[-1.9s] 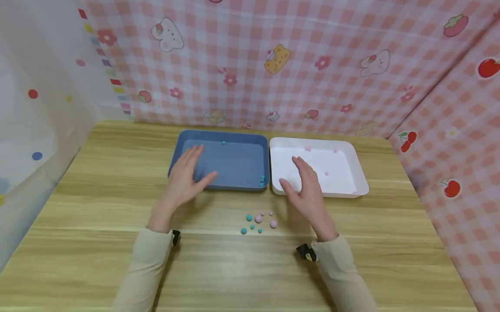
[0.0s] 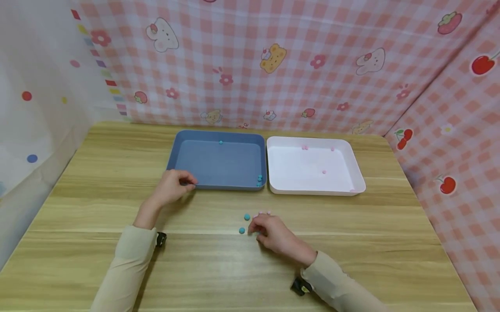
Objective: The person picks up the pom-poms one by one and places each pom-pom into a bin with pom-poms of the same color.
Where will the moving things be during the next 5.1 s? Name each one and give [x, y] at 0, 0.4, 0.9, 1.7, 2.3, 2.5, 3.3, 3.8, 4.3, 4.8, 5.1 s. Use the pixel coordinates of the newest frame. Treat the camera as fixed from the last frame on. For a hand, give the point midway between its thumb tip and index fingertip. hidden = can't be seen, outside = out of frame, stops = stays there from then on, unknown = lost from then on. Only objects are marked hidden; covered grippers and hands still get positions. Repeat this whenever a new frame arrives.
right hand: [253, 231] [254, 230] [251, 219] [249, 191] [243, 176] [240, 172] [230, 157] [228, 147] [227, 142] [228, 142] [233, 148]

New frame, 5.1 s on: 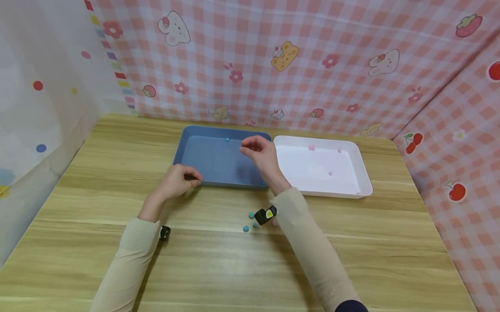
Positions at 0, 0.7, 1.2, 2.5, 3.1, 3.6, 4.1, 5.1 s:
large teal pom-pom: [252, 215] [252, 215] [252, 215] hidden [251, 215] [248, 208] [248, 188] hidden
right hand: [240, 146] [244, 170] [247, 189] [245, 211] [245, 213] [244, 206] [245, 184] [239, 161]

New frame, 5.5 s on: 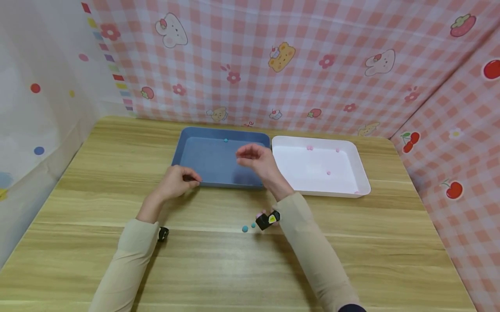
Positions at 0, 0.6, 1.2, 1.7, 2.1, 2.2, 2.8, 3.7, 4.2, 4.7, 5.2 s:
right hand: [236, 156] [235, 149] [234, 145] [234, 143] [234, 145] [235, 145] [238, 153] [239, 170] [239, 185] [240, 198] [238, 213]

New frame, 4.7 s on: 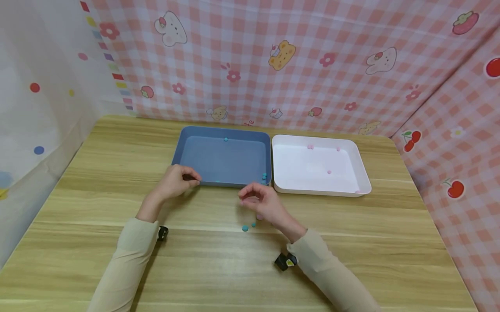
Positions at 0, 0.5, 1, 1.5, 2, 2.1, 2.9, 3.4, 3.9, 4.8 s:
large teal pom-pom: [245, 228] [245, 228] [245, 227] [244, 226] [243, 224] [243, 219] [244, 181] hidden hidden hidden
right hand: [240, 197] [238, 212] [239, 221] [239, 223] [239, 221] [238, 215] [241, 178] [242, 163] [242, 152] [242, 143]

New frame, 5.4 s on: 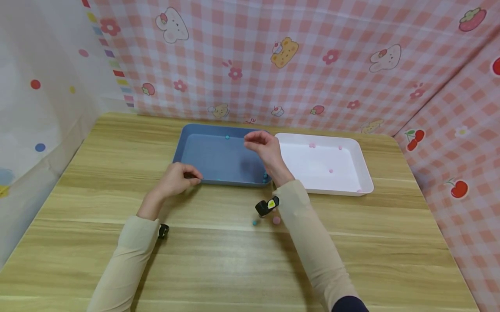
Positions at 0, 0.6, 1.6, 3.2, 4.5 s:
right hand: [244, 140] [245, 141] [249, 152] [250, 196] [249, 221]

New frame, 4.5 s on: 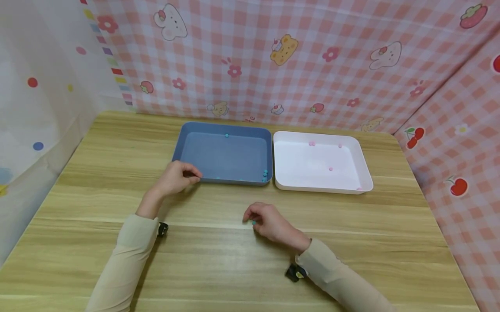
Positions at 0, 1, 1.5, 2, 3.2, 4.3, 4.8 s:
small teal pom-pom: [254, 223] [248, 210] hidden hidden hidden [233, 174] hidden
right hand: [249, 220] [245, 206] [245, 180] [243, 164] [239, 144] [242, 141] [249, 144]

